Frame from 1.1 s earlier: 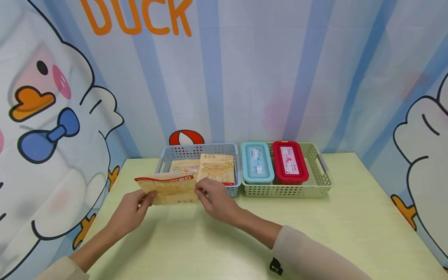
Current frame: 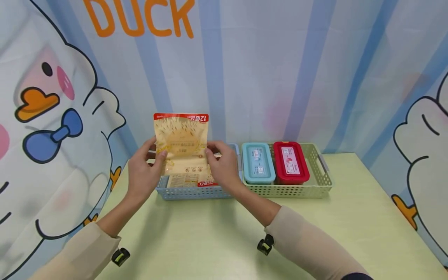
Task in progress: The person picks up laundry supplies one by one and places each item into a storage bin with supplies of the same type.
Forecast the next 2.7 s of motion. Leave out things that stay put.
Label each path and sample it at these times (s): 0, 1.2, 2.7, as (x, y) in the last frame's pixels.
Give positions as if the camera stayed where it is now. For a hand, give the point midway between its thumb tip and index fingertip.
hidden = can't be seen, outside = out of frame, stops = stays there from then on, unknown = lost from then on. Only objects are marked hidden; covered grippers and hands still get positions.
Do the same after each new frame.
yellow laundry supply pouch with red stripe: (182, 145) (190, 153) (191, 171)
left hand: (169, 143) (178, 149) (186, 169)
right hand: (206, 146) (207, 150) (198, 170)

